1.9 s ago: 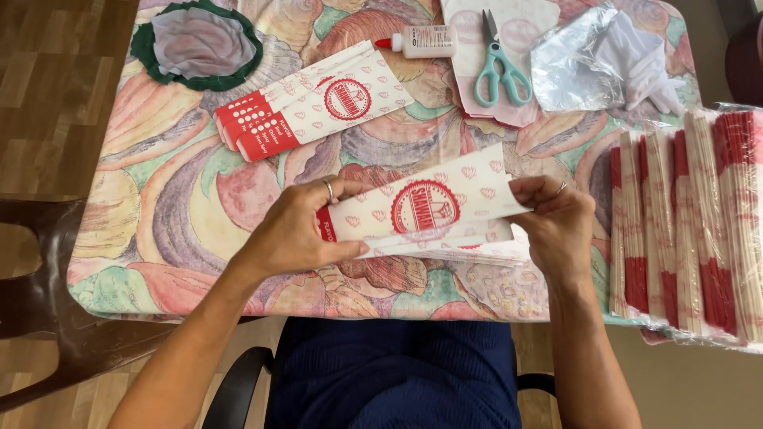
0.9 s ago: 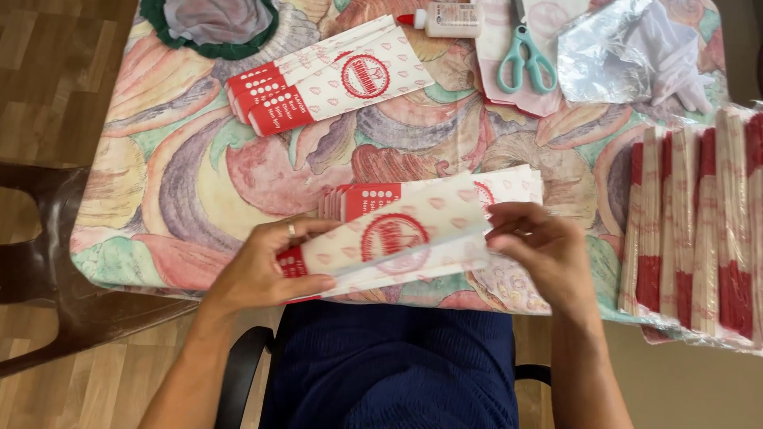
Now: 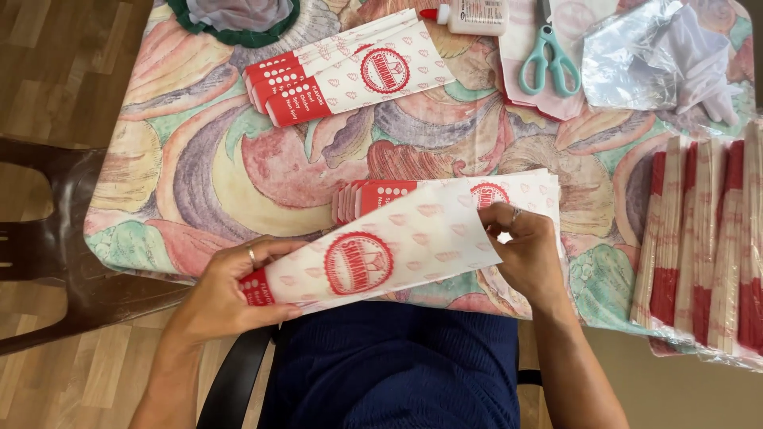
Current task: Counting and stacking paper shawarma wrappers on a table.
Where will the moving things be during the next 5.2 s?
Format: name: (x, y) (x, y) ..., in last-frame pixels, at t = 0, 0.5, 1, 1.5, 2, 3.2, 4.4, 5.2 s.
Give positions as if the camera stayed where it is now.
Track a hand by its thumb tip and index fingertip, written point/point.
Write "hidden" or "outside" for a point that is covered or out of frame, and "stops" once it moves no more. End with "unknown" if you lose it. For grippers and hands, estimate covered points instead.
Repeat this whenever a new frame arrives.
bunch of red and white shawarma wrappers: (364, 260) (251, 228) (406, 253) (226, 256) (379, 263) (467, 205) (467, 202) hidden
bunch of red and white shawarma wrappers: (358, 79) (358, 79) (358, 79) (358, 79) (358, 79) (358, 79) (425, 88) (462, 205)
left hand: (299, 313)/(302, 248) (213, 303)/(194, 232) (353, 309)/(357, 236) (173, 344)/(157, 270) (315, 311)/(323, 248) (433, 258)/(451, 162) (388, 113)/(391, 81) (407, 271)/(428, 167)
right hand: (474, 228)/(470, 233) (563, 204)/(554, 207) (505, 240)/(501, 225) (556, 213)/(556, 199) (499, 244)/(497, 231) (510, 240)/(530, 163) (548, 168)/(575, 117) (579, 198)/(556, 193)

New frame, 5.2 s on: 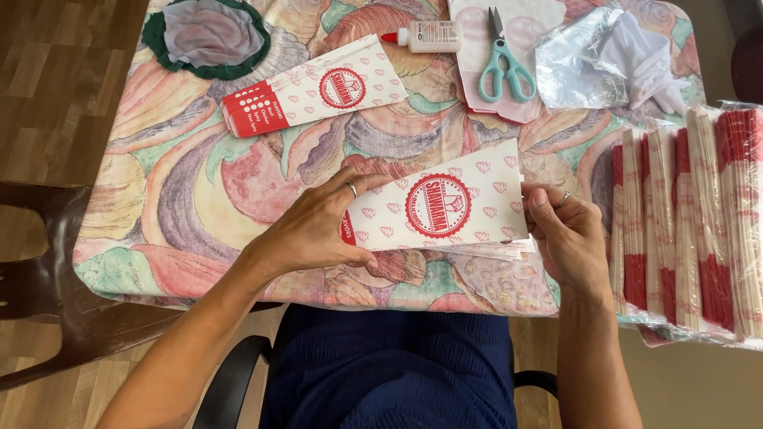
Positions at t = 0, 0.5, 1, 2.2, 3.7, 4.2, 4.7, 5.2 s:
bunch of red and white shawarma wrappers: (429, 207) (419, 217) (418, 234) (270, 223) (183, 252) (363, 253) (379, 262) (192, 229)
red and white shawarma wrapper: hidden hidden hidden hidden (430, 207) (413, 193) (413, 193) hidden
left hand: (378, 272)/(390, 174) (363, 252)/(376, 200) (359, 289)/(370, 218) (225, 289)/(212, 220) (104, 350)/(100, 262) (290, 306)/(308, 238) (312, 320)/(324, 239) (112, 327)/(105, 229)
right hand: (541, 193)/(521, 191) (536, 199)/(522, 199) (506, 223)/(506, 209) (446, 222)/(450, 200) (542, 199)/(544, 193) (491, 222)/(485, 209) (473, 230)/(470, 218) (521, 213)/(512, 205)

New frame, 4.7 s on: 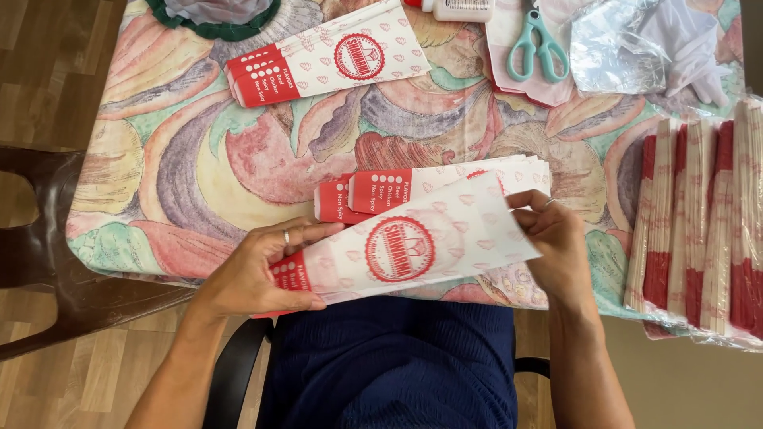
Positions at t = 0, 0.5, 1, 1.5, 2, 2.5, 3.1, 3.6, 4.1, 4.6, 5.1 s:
bunch of red and white shawarma wrappers: (393, 250) (195, 209) (451, 191) (418, 195) (418, 195) (418, 195) hidden hidden hidden hidden hidden
bunch of red and white shawarma wrappers: (333, 63) (333, 63) (333, 63) (333, 63) (339, 63) (404, 87) (429, 174) (436, 204) (424, 200) (233, 201) (379, 215)
left hand: (325, 312)/(339, 226) (111, 315)/(100, 207) (399, 218)/(424, 157) (349, 102)/(335, 52) (328, 101)/(312, 52) (349, 115)/(348, 48) (369, 197)/(379, 133) (382, 253)/(394, 170) (374, 241)/(382, 172) (196, 269)/(170, 200) (321, 254)/(319, 191)
right hand: (496, 222)/(494, 209) (544, 205)/(535, 195) (580, 182)/(578, 177) (447, 224)/(441, 179) (453, 233)/(449, 179) (552, 129)/(544, 110) (516, 178)/(527, 156) (494, 184)/(504, 177) (502, 194)/(509, 180) (544, 191)/(542, 176) (512, 198)/(501, 194)

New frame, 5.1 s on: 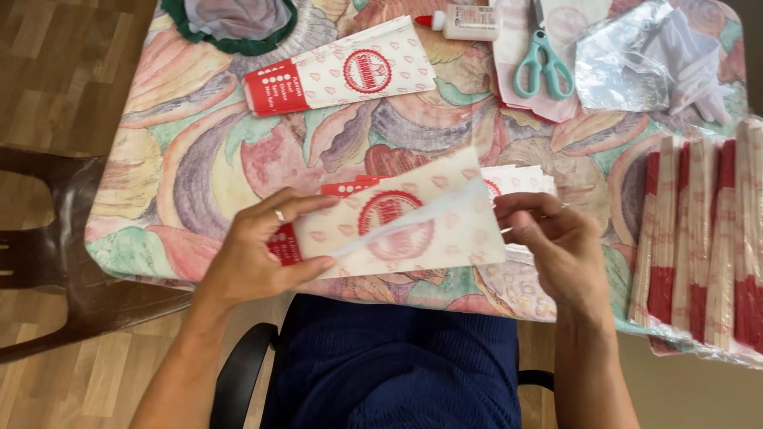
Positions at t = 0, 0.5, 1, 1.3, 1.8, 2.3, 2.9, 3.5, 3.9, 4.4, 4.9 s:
bunch of red and white shawarma wrappers: (387, 226) (405, 240) (204, 235) (310, 234) (408, 246) (230, 233) (456, 211) (456, 206) (448, 208) stops
bunch of red and white shawarma wrappers: (341, 76) (341, 76) (341, 76) (341, 76) (341, 76) (341, 76) (341, 76) (341, 76) (341, 76) (341, 73) (366, 110)
left hand: (330, 264)/(330, 202) (359, 274)/(361, 213) (174, 300)/(137, 237) (266, 284)/(248, 222) (360, 281)/(360, 220) (191, 298)/(156, 236) (406, 235)/(417, 174) (438, 233)/(435, 184) (338, 124)/(313, 71) (332, 116)/(311, 59) (372, 153)/(382, 93)
right hand: (516, 212)/(505, 208) (491, 233)/(489, 218) (540, 211)/(540, 199) (556, 201)/(552, 197) (491, 234)/(489, 229) (546, 213)/(546, 197) (604, 193)/(611, 188) (452, 220)/(452, 177) (447, 228)/(448, 181) (453, 241)/(456, 179) (519, 130)/(528, 88)

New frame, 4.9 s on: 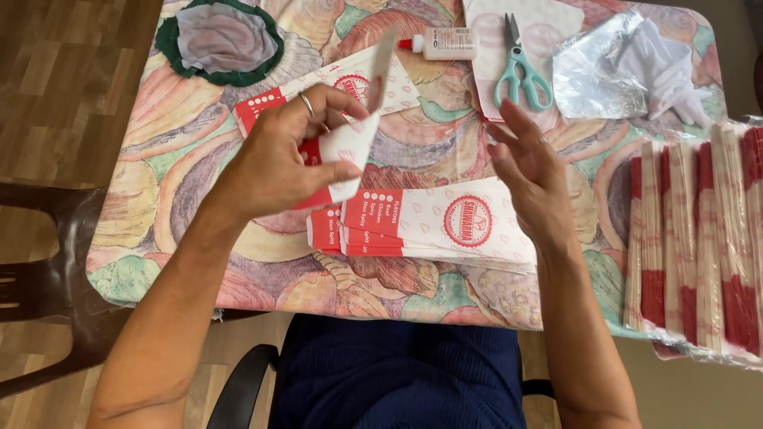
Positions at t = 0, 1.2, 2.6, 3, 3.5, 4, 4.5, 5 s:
bunch of red and white shawarma wrappers: (346, 137) (407, 214) (395, 255) (300, 257) (258, 257) (342, 266) (452, 217) (439, 224)
red and white shawarma wrapper: hidden hidden hidden (457, 230) (440, 223) (457, 204) hidden hidden
left hand: (355, 177)/(360, 120) (360, 244)/(363, 187) (343, 297)/(344, 233) (251, 310)/(246, 242) (208, 292)/(206, 217) (292, 276)/(306, 222) (388, 243)/(388, 200) (392, 208)/(391, 207)
right hand: (496, 147)/(503, 107) (493, 206)/(504, 183) (482, 241)/(494, 239) (535, 214)/(528, 204) (528, 199)/(524, 191) (431, 244)/(422, 221) (528, 212)/(537, 213) (439, 220)/(439, 187)

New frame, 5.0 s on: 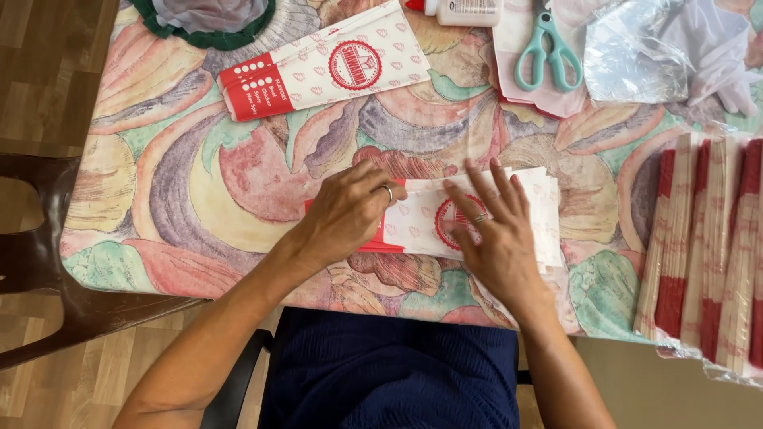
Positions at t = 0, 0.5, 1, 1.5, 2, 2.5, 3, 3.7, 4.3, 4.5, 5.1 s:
bunch of red and white shawarma wrappers: (328, 73) (328, 73) (335, 74) (424, 181) (366, 233) (213, 220) (397, 249) (351, 277) (197, 227) (279, 221) (426, 218)
red and white shawarma wrapper: hidden hidden hidden hidden (473, 211) (444, 217) hidden hidden hidden hidden hidden
red and white shawarma wrapper: hidden hidden hidden hidden hidden hidden hidden (458, 254) (442, 218) (439, 234) (459, 247)
left hand: (393, 202)/(392, 201) (325, 130)/(298, 71) (325, 114)/(305, 50) (363, 226)/(379, 142) (307, 287)/(319, 194) (171, 314)/(141, 218) (344, 293)/(357, 220) (312, 333)/(315, 242) (174, 331)/(127, 224) (247, 340)/(211, 201) (411, 247)/(416, 177)
right hand: (444, 220)/(447, 183) (419, 239)/(422, 185) (441, 244)/(441, 179) (510, 178)/(533, 156) (525, 201)/(534, 190) (560, 206)/(557, 200) (507, 241)/(499, 223) (510, 234)/(506, 220) (550, 222)/(548, 197) (551, 219)/(543, 188) (569, 202)/(569, 186)

